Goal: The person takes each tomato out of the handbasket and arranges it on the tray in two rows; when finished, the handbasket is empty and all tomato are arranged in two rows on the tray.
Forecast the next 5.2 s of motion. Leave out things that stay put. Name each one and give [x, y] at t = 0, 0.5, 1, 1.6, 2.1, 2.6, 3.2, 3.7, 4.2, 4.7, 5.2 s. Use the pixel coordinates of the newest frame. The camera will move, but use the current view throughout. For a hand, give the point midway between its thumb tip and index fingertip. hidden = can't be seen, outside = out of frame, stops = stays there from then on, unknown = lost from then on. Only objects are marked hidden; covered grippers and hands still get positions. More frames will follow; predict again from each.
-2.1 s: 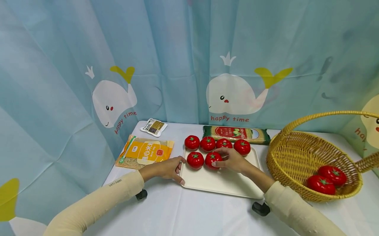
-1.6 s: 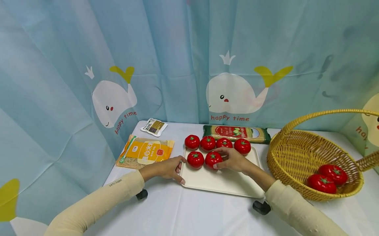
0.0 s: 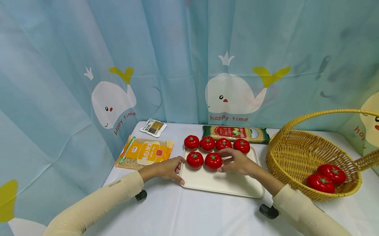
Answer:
red tomato: [332, 174] [332, 174] [332, 174] [332, 174] [332, 174] [332, 174] [332, 174] [330, 174] [329, 175] [327, 175] [324, 173]
right hand: [225, 161] [241, 164] [262, 163] [306, 152] [327, 152] [332, 156] [331, 161] [331, 166] [330, 169] [329, 168] [325, 167]

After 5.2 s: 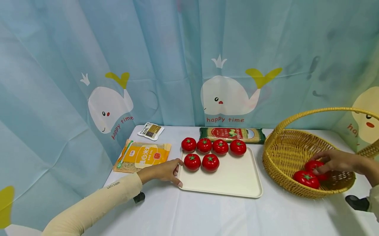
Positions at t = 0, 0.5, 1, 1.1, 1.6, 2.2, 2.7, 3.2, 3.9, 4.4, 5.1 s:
red tomato: [318, 170] [318, 164] [313, 156] [311, 156] [306, 158] [293, 163] [278, 166] [265, 164] [252, 158] [246, 157] [236, 159]
right hand: [320, 165] [321, 158] [314, 152] [314, 151] [307, 151] [293, 156] [279, 162] [268, 165] [254, 158] [248, 155] [240, 158]

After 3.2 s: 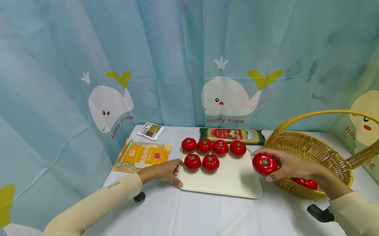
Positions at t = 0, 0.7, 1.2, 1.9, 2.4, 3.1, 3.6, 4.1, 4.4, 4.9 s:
red tomato: [265, 165] [253, 158] [246, 157] [237, 159] [232, 161] [230, 163] stops
right hand: [268, 166] [254, 159] [248, 156] [240, 158] [235, 160] [233, 163] [234, 163] [234, 164] [235, 164] [244, 162]

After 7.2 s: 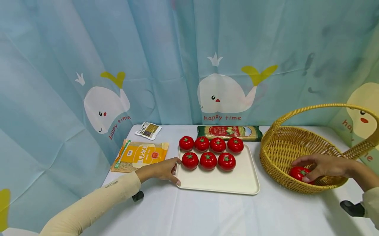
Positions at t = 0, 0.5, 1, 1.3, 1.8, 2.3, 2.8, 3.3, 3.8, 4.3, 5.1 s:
red tomato: [301, 175] [301, 175] [300, 170] [299, 163] [292, 156] [287, 155] [282, 158] [274, 158] [264, 157] [257, 154] [246, 157]
right hand: [305, 172] [306, 174] [305, 165] [303, 158] [298, 153] [292, 152] [287, 153] [278, 158] [269, 158] [261, 154] [250, 157]

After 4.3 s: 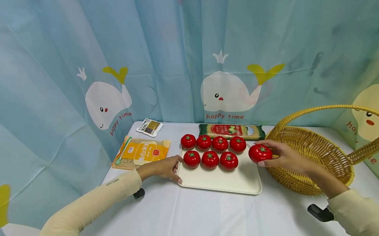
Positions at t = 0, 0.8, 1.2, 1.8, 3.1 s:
red tomato: [261, 154] [249, 157] [250, 158] [249, 157] [247, 161]
right hand: [264, 154] [253, 157] [252, 158] [253, 156] [253, 160]

